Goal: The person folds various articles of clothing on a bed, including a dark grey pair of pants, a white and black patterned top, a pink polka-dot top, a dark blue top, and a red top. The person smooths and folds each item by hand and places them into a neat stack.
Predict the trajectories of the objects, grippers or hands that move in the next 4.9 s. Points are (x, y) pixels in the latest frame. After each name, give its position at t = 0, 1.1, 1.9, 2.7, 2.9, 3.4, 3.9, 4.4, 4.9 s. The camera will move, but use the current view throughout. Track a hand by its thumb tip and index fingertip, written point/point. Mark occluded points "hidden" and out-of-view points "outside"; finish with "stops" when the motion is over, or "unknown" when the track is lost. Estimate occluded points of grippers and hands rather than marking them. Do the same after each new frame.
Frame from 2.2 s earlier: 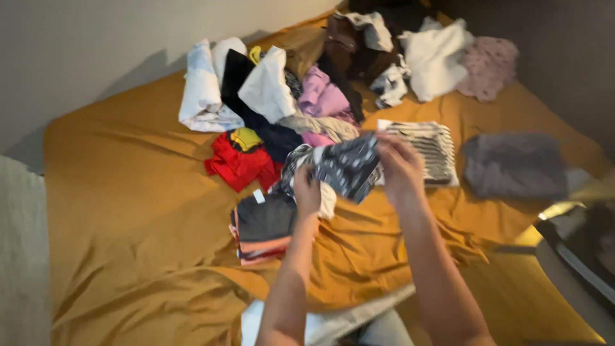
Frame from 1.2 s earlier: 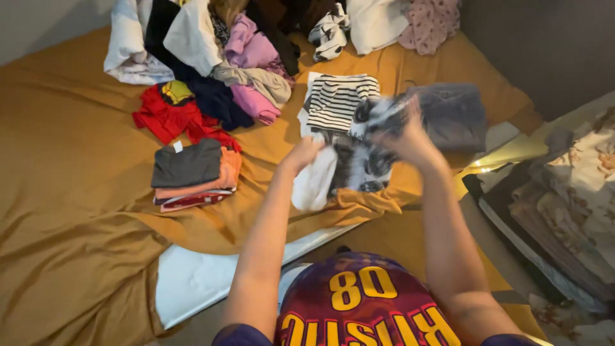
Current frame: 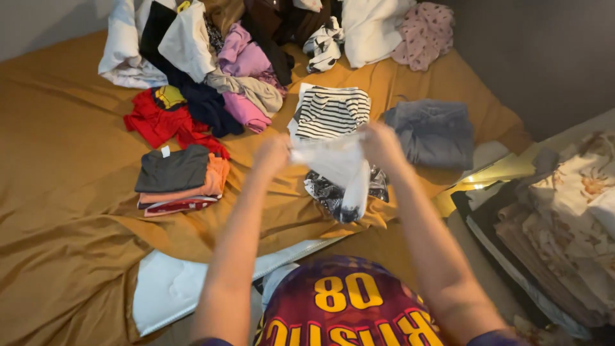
black and white elephant-print garment: (342, 175) (339, 179) (350, 170) (374, 174) (349, 145) (362, 196) (353, 191) (355, 189) (344, 162)
left hand: (289, 150)/(291, 147) (337, 142)/(336, 138) (344, 159)/(338, 135) (305, 196)/(308, 187) (247, 156)/(244, 146) (337, 207)/(346, 208) (351, 240)/(346, 244) (342, 208)/(348, 212) (275, 159)/(264, 138)
right hand: (364, 140)/(359, 130) (352, 140)/(349, 137) (372, 139)/(374, 127) (415, 133)/(406, 125) (475, 114)/(467, 111) (416, 120)/(401, 117) (427, 115)/(417, 112) (434, 118)/(417, 115) (441, 117)/(441, 108)

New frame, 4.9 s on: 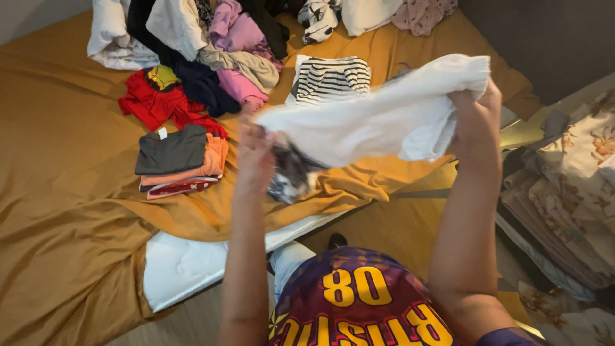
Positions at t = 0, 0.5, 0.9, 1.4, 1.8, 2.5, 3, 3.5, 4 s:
black and white elephant-print garment: (346, 133) (345, 150) (326, 47) (312, 178) (302, 174) (287, 148) (293, 169) (297, 175) (300, 179)
left hand: (275, 132)/(264, 111) (270, 135)/(267, 127) (231, 41)/(226, 40) (288, 230)/(289, 225) (295, 230)/(292, 227) (285, 182)/(296, 182) (295, 224)/(285, 226) (283, 235)/(284, 233) (276, 234)/(277, 243)
right hand: (449, 79)/(449, 68) (461, 102)/(444, 79) (489, 45)/(490, 24) (389, 192)/(367, 177) (359, 208)/(341, 201) (270, 114)/(265, 96) (329, 193)/(342, 186) (343, 199)/(348, 197) (346, 209)/(350, 214)

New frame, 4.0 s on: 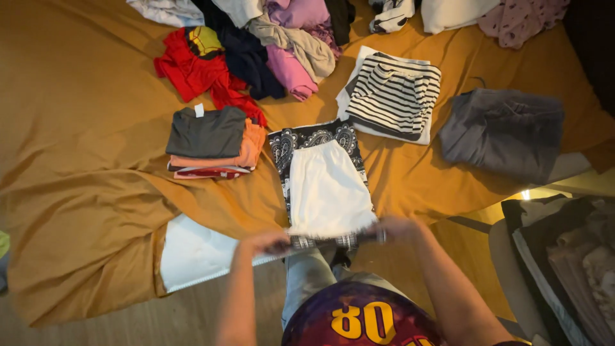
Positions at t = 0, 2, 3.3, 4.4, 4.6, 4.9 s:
black and white elephant-print garment: (324, 186) (397, 87) (392, 72) (391, 98) (391, 90) (390, 88)
left hand: (290, 239)/(289, 248) (351, 125)/(348, 116) (361, 97)/(353, 96) (362, 110)/(347, 107) (356, 102)/(345, 102) (377, 119)/(379, 100)
right hand: (367, 231)/(369, 234) (429, 131)/(438, 128) (391, 120)/(394, 87) (407, 116)/(419, 113) (411, 110)/(430, 101) (391, 111)/(396, 91)

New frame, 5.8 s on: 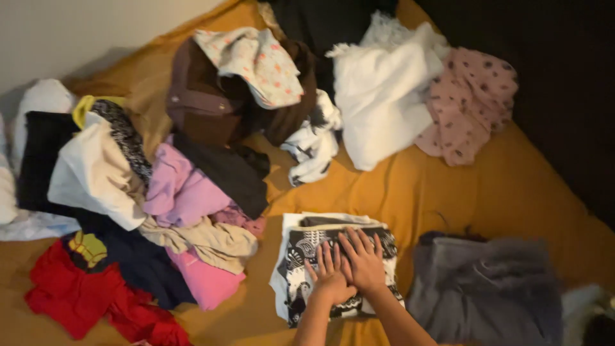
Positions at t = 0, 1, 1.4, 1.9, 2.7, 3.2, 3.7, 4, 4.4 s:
pink polka-dot top with black lace: (468, 104) (400, 175) (424, 263) (293, 307) (331, 302) (303, 309) (290, 331) (286, 332) (290, 322)
left hand: (354, 287)/(341, 248) (376, 284)/(350, 253) outside outside outside outside outside outside outside
right hand: (342, 258)/(343, 234) (406, 337)/(391, 320) unknown

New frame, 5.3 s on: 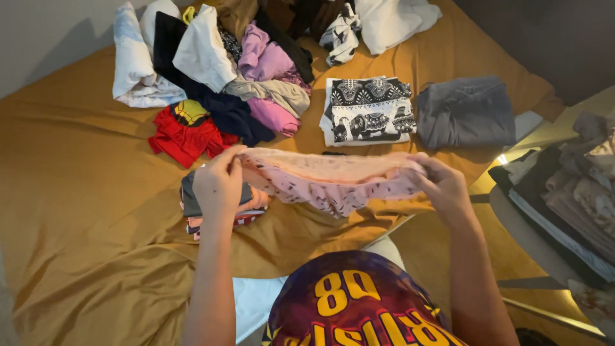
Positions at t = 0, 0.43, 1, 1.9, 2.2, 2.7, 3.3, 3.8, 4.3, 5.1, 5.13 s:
pink polka-dot top with black lace: (332, 181) (329, 182) (325, 183) (327, 193) (322, 195) (324, 196) (322, 196) (335, 193) (339, 180) (343, 196) (341, 199)
left hand: (238, 160)/(242, 149) (225, 160)/(226, 153) (283, 164)/(281, 158) (218, 179)/(221, 172) (219, 179)/(219, 171) (222, 178)/(220, 168) (309, 192)/(319, 177) (321, 176)/(318, 165) (337, 183)/(324, 171) (312, 215)/(311, 208) (311, 215)/(308, 211)
right hand: (409, 177)/(409, 159) (445, 171)/(450, 165) (349, 197)/(348, 183) (403, 181)/(395, 183) (384, 207)/(384, 198) (390, 210)/(392, 202) (361, 194)/(350, 191) (350, 184)/(340, 171) (373, 140)/(366, 130) (354, 181)/(353, 174) (353, 186)/(353, 178)

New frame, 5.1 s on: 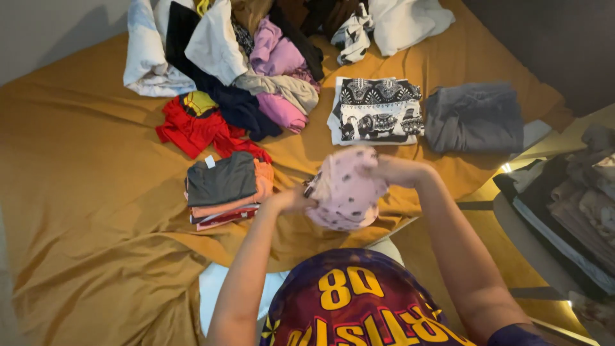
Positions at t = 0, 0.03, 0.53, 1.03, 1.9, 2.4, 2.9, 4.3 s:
pink polka-dot top with black lace: (346, 187) (344, 190) (334, 102) (307, 150) (308, 189) (317, 212) (312, 195) (321, 177)
left hand: (314, 204)/(313, 198) (312, 204)/(310, 200) (288, 101)/(291, 100) (283, 200)/(290, 188) (344, 248)/(341, 227) unknown
right hand: (359, 172)/(358, 165) (358, 177)/(357, 169) (369, 78)/(362, 74) (357, 187)/(353, 171) (343, 224)/(344, 229) (321, 183)/(317, 180) (330, 163)/(328, 165) (340, 172)/(338, 171)

